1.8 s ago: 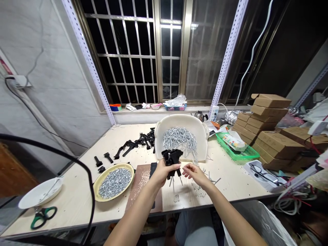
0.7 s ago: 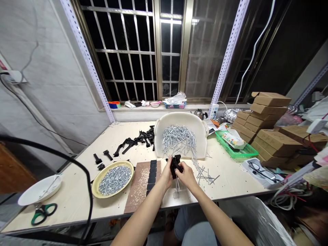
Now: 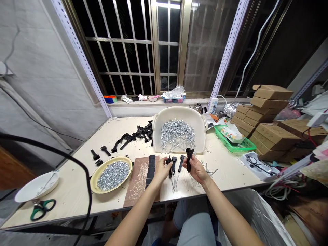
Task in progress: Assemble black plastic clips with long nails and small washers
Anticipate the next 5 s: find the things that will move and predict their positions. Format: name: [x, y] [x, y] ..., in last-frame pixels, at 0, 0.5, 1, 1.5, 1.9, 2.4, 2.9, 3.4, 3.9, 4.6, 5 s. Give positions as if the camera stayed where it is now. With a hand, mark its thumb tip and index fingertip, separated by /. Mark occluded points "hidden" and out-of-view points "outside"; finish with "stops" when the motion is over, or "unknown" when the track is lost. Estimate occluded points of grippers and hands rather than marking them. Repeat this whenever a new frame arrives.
black plastic clip with long nail: [189, 159] [188, 155] [195, 186] [193, 188] [176, 183] [176, 185] [173, 187] [155, 179] [156, 178] [157, 168] hidden
black plastic clip with long nail: [170, 167] [157, 167] stops
left hand: [171, 162]/[168, 158] [121, 168]/[118, 168] [116, 169]/[117, 171] [132, 173]/[129, 174] [144, 175]/[140, 172] [141, 176]/[138, 173] [140, 174]/[136, 173] [140, 174]/[136, 171] [130, 178]/[125, 174] [124, 178]/[121, 174] [118, 174]/[117, 177]
right hand: [190, 159]/[187, 156] [183, 161]/[184, 154] [202, 190]/[191, 184] [190, 169]/[190, 168] [153, 177]/[153, 179] [152, 179]/[152, 181] [150, 177]/[151, 181] [149, 178]/[150, 179] [155, 176]/[155, 178] [155, 174]/[154, 176] [222, 228]/[220, 227]

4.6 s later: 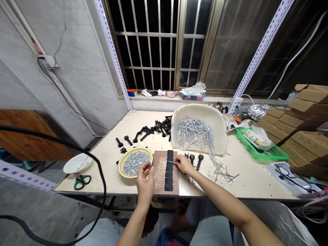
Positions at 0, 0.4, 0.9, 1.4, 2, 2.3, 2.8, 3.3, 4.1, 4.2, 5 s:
black plastic clip with long nail: [199, 163] [199, 163] [203, 162] [186, 168] [185, 172] [185, 172] [184, 172] [184, 173] [184, 173] [183, 174] [185, 178]
left hand: [150, 168]/[147, 163] [141, 163]/[139, 165] [141, 159]/[141, 161] [168, 166]/[163, 161] [168, 169]/[160, 160] [167, 168]/[160, 161] [167, 168]/[160, 162] [167, 168]/[159, 161] [167, 169]/[160, 162] [168, 169]/[161, 161] [175, 172]/[176, 172]
right hand: [175, 168]/[174, 171] [247, 236]/[245, 235] [201, 172]/[200, 174] [178, 168]/[179, 171] [178, 171]/[180, 173] [176, 171]/[178, 174] [176, 172]/[176, 174] [175, 172]/[176, 174] [175, 173]/[175, 175] [176, 173]/[176, 175] [177, 177]/[177, 178]

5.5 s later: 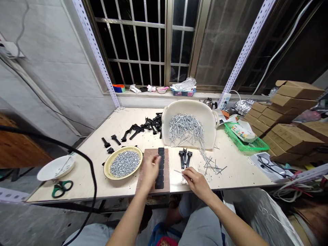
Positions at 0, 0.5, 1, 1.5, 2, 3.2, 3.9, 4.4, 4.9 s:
black plastic clip with long nail: [189, 174] [194, 170] [167, 170] [171, 170] [173, 171] [169, 160] [167, 165] hidden hidden
left hand: [158, 159]/[158, 158] [128, 160]/[130, 161] [138, 160]/[135, 160] [152, 168]/[147, 161] [157, 170]/[152, 162] [148, 171]/[145, 164] [133, 164]/[133, 161] [126, 162]/[126, 164] [130, 162]/[129, 161]
right hand: [186, 176]/[181, 175] [189, 171]/[186, 170] [160, 167]/[159, 169] [161, 169]/[161, 171] [165, 171]/[166, 174] [163, 163]/[164, 165] [161, 165]/[162, 167] [228, 210]/[225, 206] [186, 167]/[186, 170]

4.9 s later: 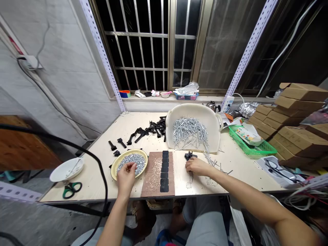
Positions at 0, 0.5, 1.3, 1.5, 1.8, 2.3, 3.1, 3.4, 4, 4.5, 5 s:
black plastic clip with long nail: [188, 161] [182, 166] [174, 173] [173, 173] [174, 171] [175, 169] [176, 166] hidden hidden hidden hidden
black plastic clip with long nail: [194, 157] [194, 157] [194, 157] [194, 157] [194, 157] [194, 157] [194, 157] [194, 157] [196, 163] [178, 170] [176, 170]
left hand: [137, 164]/[135, 163] [158, 169]/[155, 167] [158, 168]/[153, 166] [159, 169]/[153, 165] [160, 169]/[155, 164] [150, 171]/[145, 167] [140, 163]/[138, 161] [134, 165]/[134, 166] [151, 164]/[146, 161] [161, 169]/[156, 164] [163, 173]/[156, 163]
right hand: [191, 170]/[191, 173] [179, 167]/[176, 168] [166, 171]/[167, 174] [167, 171]/[167, 174] [168, 169]/[169, 170] [168, 170]/[170, 170] [169, 169]/[170, 171] [239, 232]/[235, 225] [190, 171]/[190, 174] [172, 171]/[174, 174] [171, 174]/[173, 177]

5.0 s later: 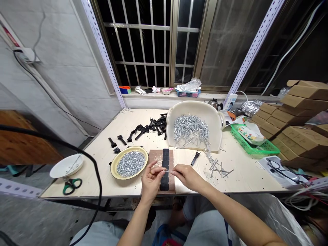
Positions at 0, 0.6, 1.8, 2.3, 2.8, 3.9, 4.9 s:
black plastic clip with long nail: [178, 172] [176, 159] hidden hidden hidden hidden hidden
black forked plastic clip with long nail: [195, 159] [195, 159] [195, 159] [203, 157] [200, 169] [187, 176] hidden
left hand: [164, 171]/[157, 161] [159, 171]/[153, 162] [131, 162]/[132, 162] [132, 159]/[130, 160] [131, 158]/[131, 158] [166, 167]/[160, 163] unknown
right hand: [172, 173]/[174, 176] [170, 163]/[172, 164] [226, 207]/[223, 201] [189, 165]/[188, 166] [184, 163]/[183, 164] [172, 170]/[174, 173] unknown

